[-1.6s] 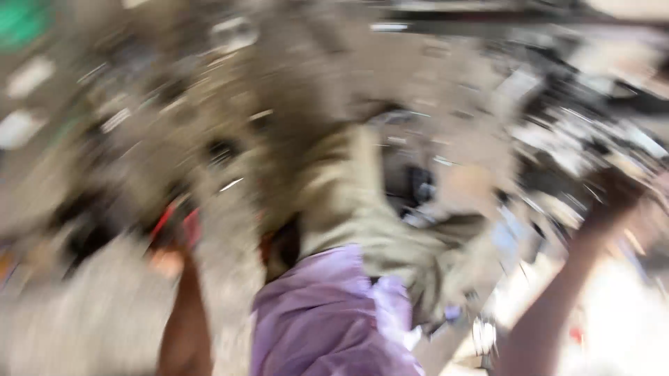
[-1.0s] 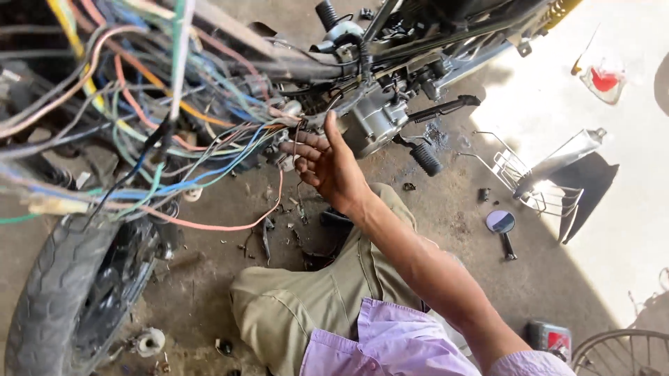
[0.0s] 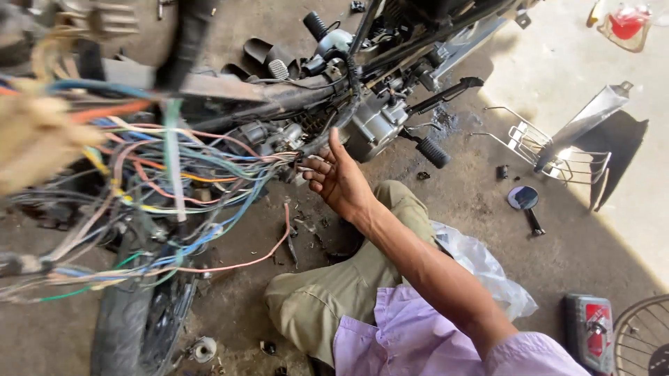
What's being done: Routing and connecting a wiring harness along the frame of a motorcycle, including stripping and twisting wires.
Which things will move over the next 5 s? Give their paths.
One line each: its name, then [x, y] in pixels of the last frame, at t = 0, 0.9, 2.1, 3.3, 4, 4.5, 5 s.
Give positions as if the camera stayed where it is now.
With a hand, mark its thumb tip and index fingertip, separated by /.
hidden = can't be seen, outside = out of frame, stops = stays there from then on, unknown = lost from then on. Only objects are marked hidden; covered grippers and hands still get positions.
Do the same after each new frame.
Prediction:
multicolored wiring harness with black tape wrap: [274, 160] [342, 180] [339, 182] [337, 177] [338, 181] [340, 180] [340, 186]
flat metal blade: hidden hidden hidden [331, 146] [334, 156] [349, 169] hidden
left hand: [94, 153]/[117, 145] [344, 189]/[352, 164] [321, 228]/[335, 188] [337, 188]/[335, 155] [343, 197]/[348, 147] [344, 202]/[347, 174] [333, 214]/[340, 171]
right hand: [338, 131]/[321, 153] [348, 158]/[338, 174] [349, 167]/[355, 182] [336, 183]/[343, 204] [342, 201]/[341, 199] [343, 164]/[342, 176] [348, 166]/[345, 174]

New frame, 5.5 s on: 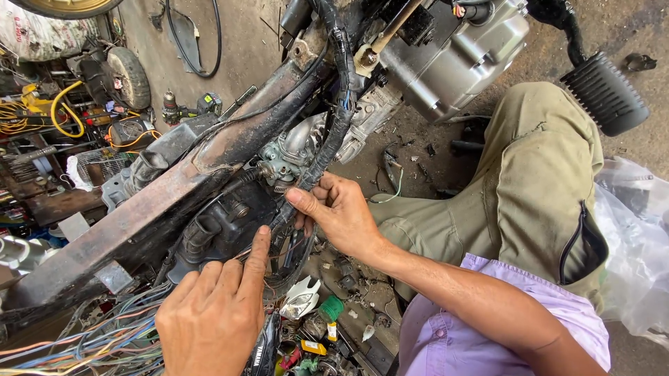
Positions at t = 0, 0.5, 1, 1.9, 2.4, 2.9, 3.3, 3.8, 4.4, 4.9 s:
flat metal blade: hidden hidden hidden [258, 210] [270, 210] [252, 198] [253, 198] [268, 206] [251, 192] [260, 196]
left hand: [247, 268]/[258, 227] [243, 280]/[258, 230] [236, 288]/[253, 242] [266, 253]/[264, 238] [254, 258]/[260, 229] [254, 241]/[257, 220] [263, 254]/[265, 226] [257, 252]/[259, 238] [257, 234]/[257, 226] [264, 241]/[261, 234]
right hand: [292, 198]/[306, 205] [291, 198]/[303, 203] [291, 200]/[313, 207] [309, 194]/[302, 193] [306, 194]/[299, 192] [308, 197]/[301, 190] [309, 197]/[301, 192] [308, 196]/[300, 195] [303, 203]/[296, 197] [304, 201]/[301, 203]

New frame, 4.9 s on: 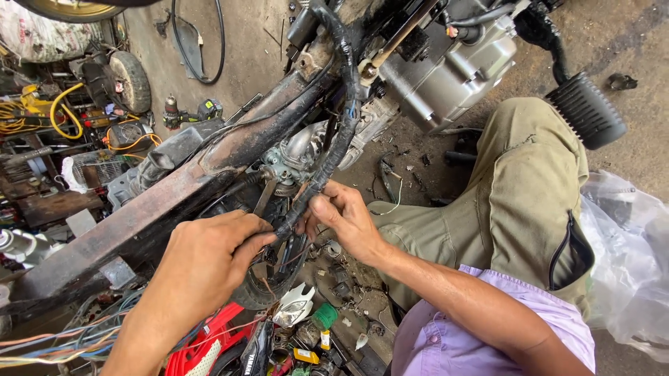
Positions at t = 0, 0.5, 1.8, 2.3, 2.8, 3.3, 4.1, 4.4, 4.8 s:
multicolored wiring harness with black tape wrap: [282, 229] [281, 221] [262, 223] [256, 208] [266, 204] [280, 201] [288, 212] [262, 196] [275, 202]
left hand: [267, 242]/[264, 236] [264, 227]/[259, 222] [378, 225]/[381, 215] [251, 187]/[277, 189] [266, 188]/[301, 218] [308, 207]/[274, 193] [291, 206]/[299, 192] [282, 195]/[278, 194] [291, 202]/[285, 211]
right hand: [305, 205]/[302, 208] [293, 200]/[302, 218] [260, 217]/[267, 207] [266, 193]/[270, 191] [277, 178]/[280, 174] [275, 188]/[289, 187] [318, 218]/[311, 196] [294, 205]/[293, 181] [300, 206]/[284, 180]

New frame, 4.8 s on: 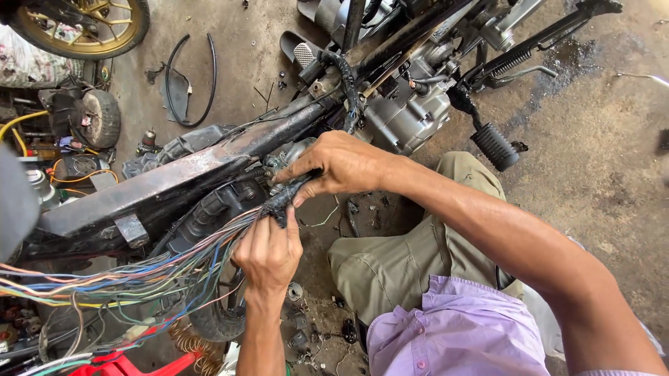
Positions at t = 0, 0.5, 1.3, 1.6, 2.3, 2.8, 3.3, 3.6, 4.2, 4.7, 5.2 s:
multicolored wiring harness with black tape wrap: [272, 207] [270, 217] [264, 238] [265, 240] [243, 255] [267, 232] [274, 241] [272, 247] [281, 244] [283, 235] [276, 230]
left hand: [285, 207]/[280, 217] [287, 233]/[284, 227] [256, 254]/[249, 233] [228, 261]/[223, 239] [241, 276]/[229, 256] [255, 251]/[246, 235] [257, 235]/[255, 233] [254, 235]/[263, 227] [264, 238]/[269, 252] [264, 229]/[266, 241] [266, 258]/[270, 247]
right hand: [296, 206]/[280, 185] [301, 211]/[301, 187] [299, 231]/[314, 217] [345, 192]/[362, 182] [290, 277]/[288, 242] [276, 223]/[282, 244] [285, 235]/[283, 245] [293, 230]/[291, 245] [301, 229]/[296, 241] [293, 246]/[284, 220] [284, 254]/[275, 232]

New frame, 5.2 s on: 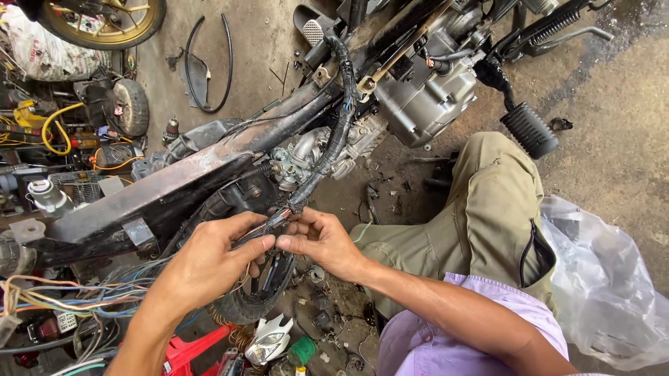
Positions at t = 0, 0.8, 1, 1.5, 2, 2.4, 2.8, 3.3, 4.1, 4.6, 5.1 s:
multicolored wiring harness with black tape wrap: [277, 220] [267, 226] [278, 217] [263, 219] [274, 216] [272, 215] [272, 220] [271, 221] [285, 229] [281, 229] [275, 239]
scrap of black tape: hidden hidden hidden hidden hidden hidden [215, 166] [265, 247] hidden hidden hidden
left hand: [265, 246]/[271, 236] [256, 248]/[245, 221] [262, 238]/[262, 211] [245, 237]/[248, 219] [259, 241]/[265, 219] [251, 219]/[252, 222] [197, 177]/[179, 192] [260, 240]/[253, 246] [297, 289]/[304, 288] [357, 266]/[351, 280] [268, 250]/[291, 251]
right hand: [284, 244]/[277, 222] [270, 201]/[254, 185] [255, 199]/[251, 195] [264, 208]/[261, 191] [294, 232]/[275, 208] [287, 223]/[276, 205] [283, 233]/[272, 208] [295, 225]/[284, 206] [301, 232]/[305, 219] [303, 223]/[304, 214] [294, 239]/[294, 226]

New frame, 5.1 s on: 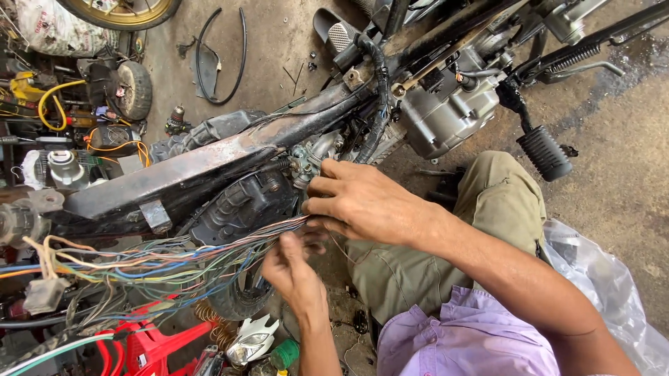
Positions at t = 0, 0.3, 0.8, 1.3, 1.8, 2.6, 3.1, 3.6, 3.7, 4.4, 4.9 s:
multicolored wiring harness with black tape wrap: [298, 222] [289, 220] [308, 215] [292, 214] [280, 207] [286, 197] [295, 191] [291, 161] [297, 159] [309, 164] [309, 168]
left hand: [290, 233]/[312, 237] [278, 235]/[301, 241] [289, 240]/[309, 247] [289, 224]/[313, 230] [286, 215]/[304, 219] [308, 206]/[304, 195] [312, 195]/[322, 196] [297, 172]/[301, 165] [302, 170]/[308, 162] [313, 164]/[331, 187] [299, 155]/[311, 187]
right hand: [319, 224]/[321, 210] [319, 216]/[315, 209] [328, 202]/[330, 189] [313, 206]/[316, 201] [300, 188]/[292, 182] [303, 191]/[301, 175] [303, 190]/[309, 185] [303, 166]/[323, 159] [312, 165]/[330, 163] [321, 172]/[344, 187] [327, 172]/[350, 196]

